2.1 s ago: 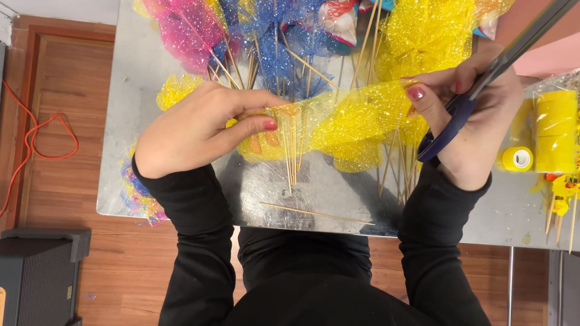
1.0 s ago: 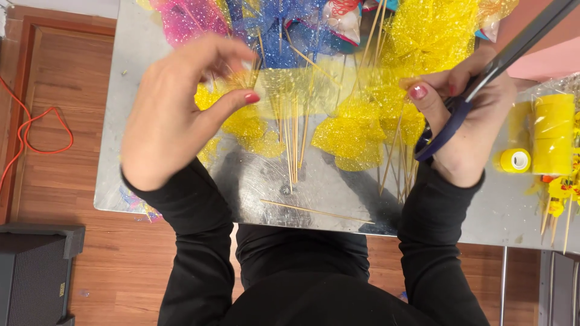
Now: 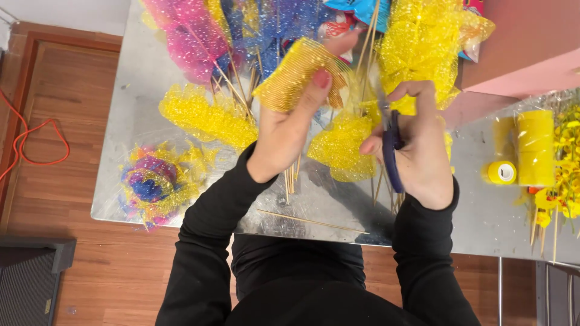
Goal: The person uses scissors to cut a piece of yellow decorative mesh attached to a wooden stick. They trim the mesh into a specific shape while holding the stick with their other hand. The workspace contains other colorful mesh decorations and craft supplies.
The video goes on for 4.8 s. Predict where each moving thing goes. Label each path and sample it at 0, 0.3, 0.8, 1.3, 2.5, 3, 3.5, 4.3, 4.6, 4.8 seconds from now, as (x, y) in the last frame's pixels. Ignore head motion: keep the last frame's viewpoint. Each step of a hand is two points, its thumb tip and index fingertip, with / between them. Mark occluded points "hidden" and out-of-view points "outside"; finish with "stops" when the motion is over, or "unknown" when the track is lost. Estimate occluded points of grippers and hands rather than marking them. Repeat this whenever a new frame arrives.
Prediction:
scissors with navy handles: (387, 122) (423, 112) (416, 118) (386, 138) (370, 159) (371, 157) (365, 159) (367, 157) (364, 159) (365, 162)
piece of yellow glitter mesh: (304, 74) (307, 90) (337, 103) (280, 87) (269, 88) (265, 83) (247, 85) (254, 92) (261, 102) (267, 107)
left hand: (325, 77)/(350, 42) (337, 108)/(361, 69) (374, 134)/(387, 93) (330, 112)/(322, 78) (327, 115)/(317, 95) (321, 119)/(310, 82) (307, 127)/(294, 69) (300, 131)/(299, 80) (297, 145)/(302, 95) (298, 154)/(305, 102)
right hand: (357, 138)/(395, 105) (408, 144)/(397, 78) (380, 141)/(382, 86) (347, 164)/(358, 120) (353, 197)/(349, 154) (352, 190)/(351, 153) (351, 191)/(350, 161) (358, 211)/(353, 161) (357, 197)/(352, 166) (356, 198)/(353, 170)

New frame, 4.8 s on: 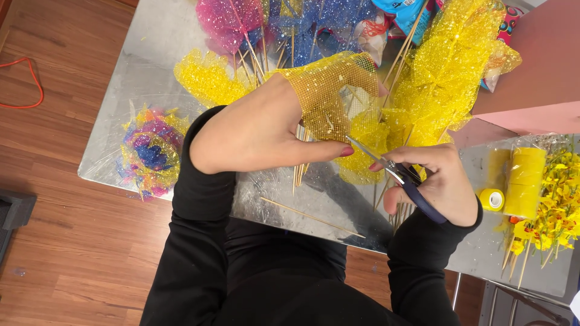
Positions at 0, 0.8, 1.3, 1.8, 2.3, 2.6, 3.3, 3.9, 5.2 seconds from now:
scissors with navy handles: (391, 168) (385, 169) (383, 168) (380, 169) (391, 163) (429, 163) (401, 156) (398, 162) (402, 165)
piece of yellow glitter mesh: (333, 93) (334, 106) (335, 108) (342, 110) (348, 98) (345, 30) (359, 68) (359, 77) (357, 91)
left hand: (354, 148)/(378, 96) (344, 107)/(282, 119) (347, 108)/(281, 123) (351, 115)/(294, 124) (354, 115)/(327, 128) (369, 64)/(375, 42) (394, 106)/(399, 67) (400, 113)/(410, 71) (406, 122)/(408, 95)
right hand: (374, 202)/(377, 174) (394, 190)/(381, 182) (378, 203)/(379, 175) (383, 197)/(378, 180) (377, 201)/(376, 169) (393, 209)/(404, 156) (371, 209)/(383, 148) (373, 210)/(380, 154) (389, 199)/(379, 158)

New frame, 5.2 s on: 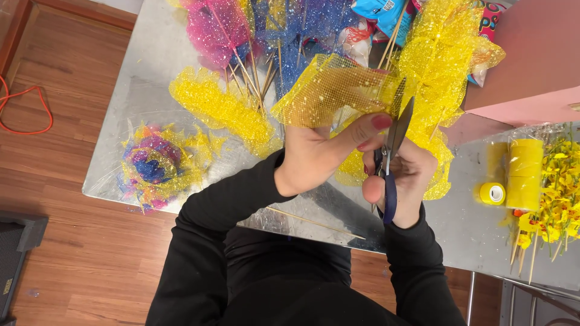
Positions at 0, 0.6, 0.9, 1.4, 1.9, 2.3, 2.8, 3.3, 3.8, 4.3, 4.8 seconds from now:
scissors with navy handles: (386, 158) (385, 157) (393, 157) (390, 159) (388, 159) (388, 161) (382, 158) (382, 160) (382, 161) (374, 163) (380, 164)
piece of yellow glitter mesh: (333, 91) (331, 94) (341, 94) (330, 90) (320, 87) (304, 76) (284, 69) (288, 74) (282, 76) (280, 84) (295, 85)
left hand: (382, 116)/(381, 90) (385, 117)/(383, 102) (391, 120)/(391, 89) (375, 111)/(383, 79) (372, 104)/(369, 63) (365, 99)/(357, 66) (341, 90)/(352, 82) (340, 96)/(346, 91) (329, 98)/(322, 105) (323, 109)/(313, 117) (327, 109)/(282, 115)
right hand: (374, 191)/(366, 155) (370, 189)/(373, 173) (375, 187)/(381, 176) (371, 186)/(368, 157) (367, 187)/(367, 159) (365, 187)/(367, 160) (364, 199)/(365, 158) (367, 191)/(367, 162) (356, 186)/(367, 168) (370, 206)/(364, 169) (371, 206)/(369, 172)

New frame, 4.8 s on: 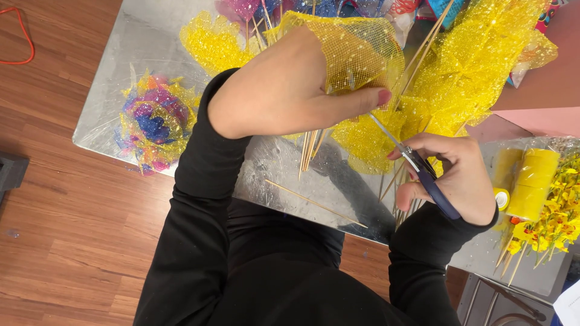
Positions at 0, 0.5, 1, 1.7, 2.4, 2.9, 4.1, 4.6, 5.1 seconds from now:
scissors with navy handles: (409, 158) (408, 159) (419, 154) (430, 155) (433, 155) (433, 156) (423, 154) (423, 154) (451, 164)
piece of yellow glitter mesh: (353, 54) (362, 64) (373, 69) (423, 71) (433, 72) (433, 75) (415, 88) (423, 82) (440, 7)
left hand: (385, 90)/(329, 90) (386, 98)/(328, 92) (377, 113)/(324, 100) (412, 96)/(447, 61) (420, 103)/(459, 63) (416, 106)/(463, 66) (401, 118)/(430, 71) (434, 85)/(370, 100) (433, 49)/(445, 14)
right hand: (389, 200)/(396, 164) (397, 191)/(395, 166) (409, 189)/(402, 163) (419, 195)/(410, 161) (422, 211)/(405, 150) (428, 218)/(406, 151) (389, 180)/(403, 159) (392, 182)/(404, 161) (403, 190)/(421, 158)

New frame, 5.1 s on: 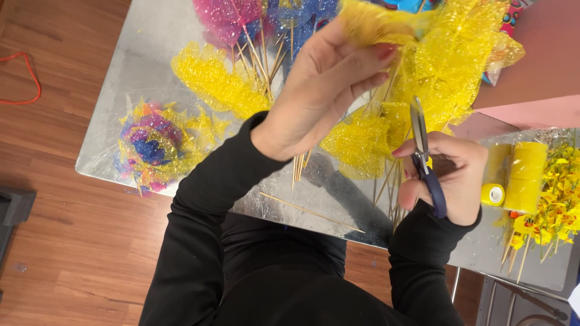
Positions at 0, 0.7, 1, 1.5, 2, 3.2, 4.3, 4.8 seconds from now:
scissors with navy handles: (422, 160) (413, 157) (417, 152) (413, 159) (403, 160) (406, 161) (402, 159) (400, 160)
piece of yellow glitter mesh: (381, 24) (368, 50) (371, 56) (378, 69) (366, 82) (349, 68) (323, 60) (321, 64)
left hand: (381, 60)/(386, 30) (407, 95)/(411, 69) (406, 103)/(403, 42) (414, 121)/(419, 77) (410, 124)/(410, 88) (406, 99)/(422, 76) (389, 98)/(394, 67) (376, 104)/(370, 101)
right hand: (380, 188)/(397, 158) (392, 198)/(393, 152) (381, 196)/(400, 146) (395, 198)/(390, 151) (387, 193)/(383, 166) (383, 186)/(384, 157) (382, 198)/(379, 153) (384, 194)/(381, 157)

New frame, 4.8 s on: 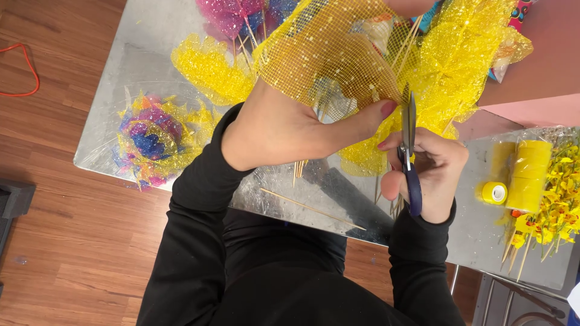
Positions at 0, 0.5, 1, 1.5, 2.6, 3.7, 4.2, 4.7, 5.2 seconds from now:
scissors with navy handles: (407, 155) (401, 156) (393, 157) (398, 156) (388, 162) (381, 163) (379, 164) (385, 161) (386, 162)
piece of yellow glitter mesh: (331, 53) (324, 46) (324, 41) (324, 42) (343, 60) (355, 76) (354, 81) (355, 75) (360, 82)
left hand: (387, 95)/(380, 92) (383, 70)/(411, 36) (382, 76)/(396, 48) (370, 73)/(363, 74) (369, 100)/(368, 40) (367, 119)/(323, 104) (364, 129)/(321, 97) (364, 117)/(319, 97) (367, 128)/(320, 96)
right hand: (390, 189)/(386, 152) (382, 188)/(382, 158) (369, 185)/(377, 161) (382, 200)/(380, 153) (364, 193)/(378, 167) (365, 204)/(373, 171) (363, 197)/(373, 175) (370, 201)/(372, 168) (369, 198)/(376, 170)

